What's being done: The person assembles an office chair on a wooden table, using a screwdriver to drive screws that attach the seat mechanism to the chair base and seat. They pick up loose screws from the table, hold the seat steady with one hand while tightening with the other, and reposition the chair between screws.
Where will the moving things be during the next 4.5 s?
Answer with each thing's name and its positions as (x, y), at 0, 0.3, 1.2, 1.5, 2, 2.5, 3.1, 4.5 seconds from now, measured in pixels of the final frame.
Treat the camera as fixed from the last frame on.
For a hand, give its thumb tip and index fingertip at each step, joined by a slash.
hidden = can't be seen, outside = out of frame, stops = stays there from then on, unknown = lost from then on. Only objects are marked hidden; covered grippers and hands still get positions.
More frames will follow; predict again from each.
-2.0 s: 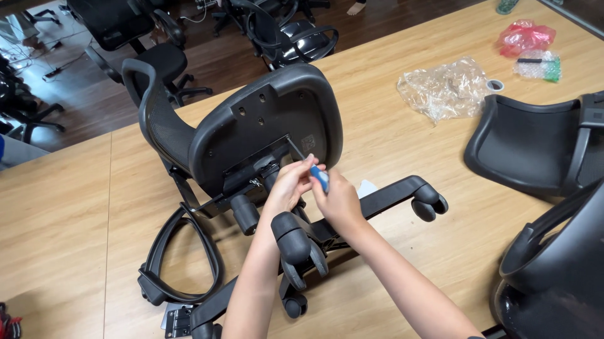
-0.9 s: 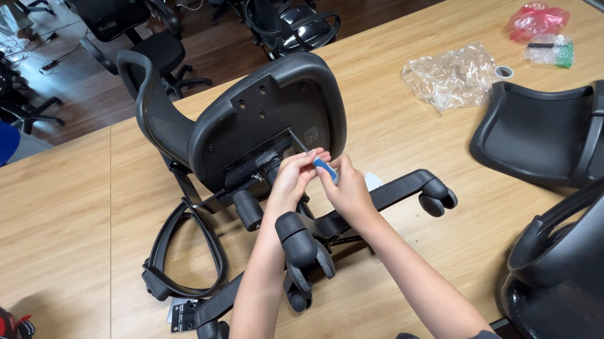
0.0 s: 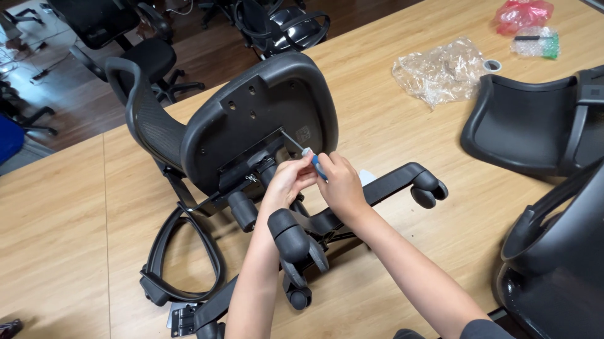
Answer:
right hand: (316, 174)/(319, 165) (302, 177)/(315, 162) (307, 174)/(320, 168) (306, 181)/(309, 165) (305, 177)/(311, 164) (308, 172)/(315, 161) stops

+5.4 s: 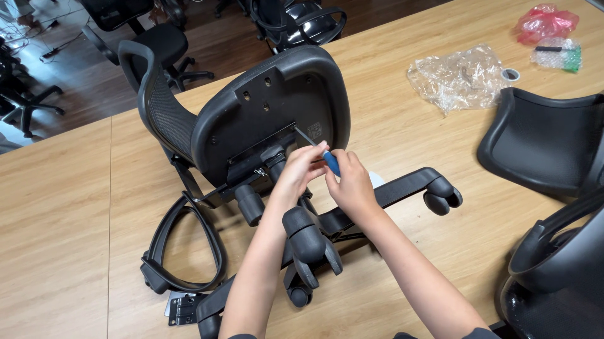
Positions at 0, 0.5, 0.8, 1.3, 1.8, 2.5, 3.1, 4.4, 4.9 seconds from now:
blue-handled screwdriver: (326, 155) (324, 159) (324, 156) (326, 160) (347, 175) outside outside (340, 331) (437, 264)
small black screw: (295, 127) (295, 128) (298, 128) (296, 131) (307, 131) (242, 220) hidden hidden hidden
left hand: (323, 143)/(328, 151) (318, 149)/(323, 146) (304, 133)/(309, 138) (296, 128)/(302, 135) (306, 132)/(312, 133) (231, 222)/(244, 223) outside (283, 315)/(288, 318) (319, 268)/(315, 249)
right hand: (325, 168)/(330, 156) (322, 167)/(330, 159) (329, 172)/(332, 156) (331, 178)/(333, 159) (349, 191)/(356, 175) outside outside (347, 336)/(349, 327) (448, 275)/(448, 263)

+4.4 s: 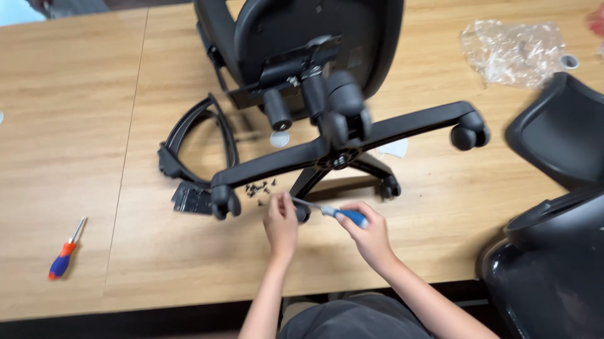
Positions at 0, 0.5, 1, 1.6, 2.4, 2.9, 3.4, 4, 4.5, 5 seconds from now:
blue-handled screwdriver: (334, 213) (440, 157) (399, 107) (412, 185) (367, 107) stops
black five-leg chair base with casters: (339, 155) (339, 155) (339, 155) (350, 146) (391, 118) stops
left hand: (287, 195)/(290, 200) (334, 144)/(334, 128) (360, 80)/(359, 80) (359, 70)/(358, 68) (353, 69)/(349, 72) (350, 69)/(346, 71) (354, 66)/(352, 68) (354, 68)/(352, 69) (355, 68)/(351, 70) (364, 73)/(370, 73)
right hand: (339, 217)/(342, 212) (446, 166)/(449, 160) (401, 119)/(407, 112) (425, 199)/(414, 186) (374, 114)/(366, 115) (376, 113)/(369, 114) (375, 116)/(366, 116) (372, 117)/(366, 116) (364, 113)/(363, 116) (369, 98)/(363, 105)

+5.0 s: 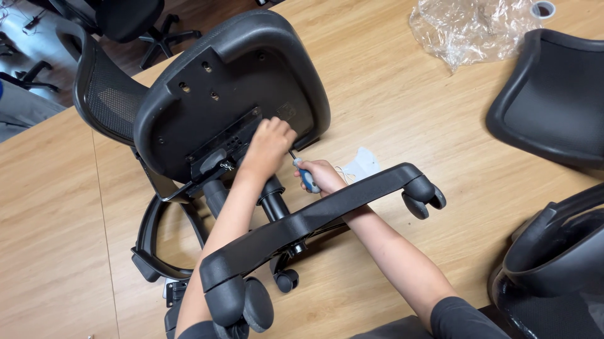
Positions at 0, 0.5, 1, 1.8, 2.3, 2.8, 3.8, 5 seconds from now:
blue-handled screwdriver: (301, 169) (305, 176) (305, 168) (310, 161) (304, 155) (313, 159) (313, 169) (315, 167)
left hand: (282, 142)/(289, 139) (297, 168)/(295, 171) (300, 166)/(306, 164) (303, 165)/(310, 149) (270, 137)/(273, 131) (294, 147)/(296, 146) (308, 153)/(310, 157) (313, 155)/(315, 157)
right hand: (300, 161)/(297, 170) (302, 164)/(295, 175) (298, 167)/(306, 179) (297, 165)/(316, 164) (301, 170)/(311, 160) (316, 173)/(315, 160) (306, 191)/(315, 172) (311, 185)/(318, 174)

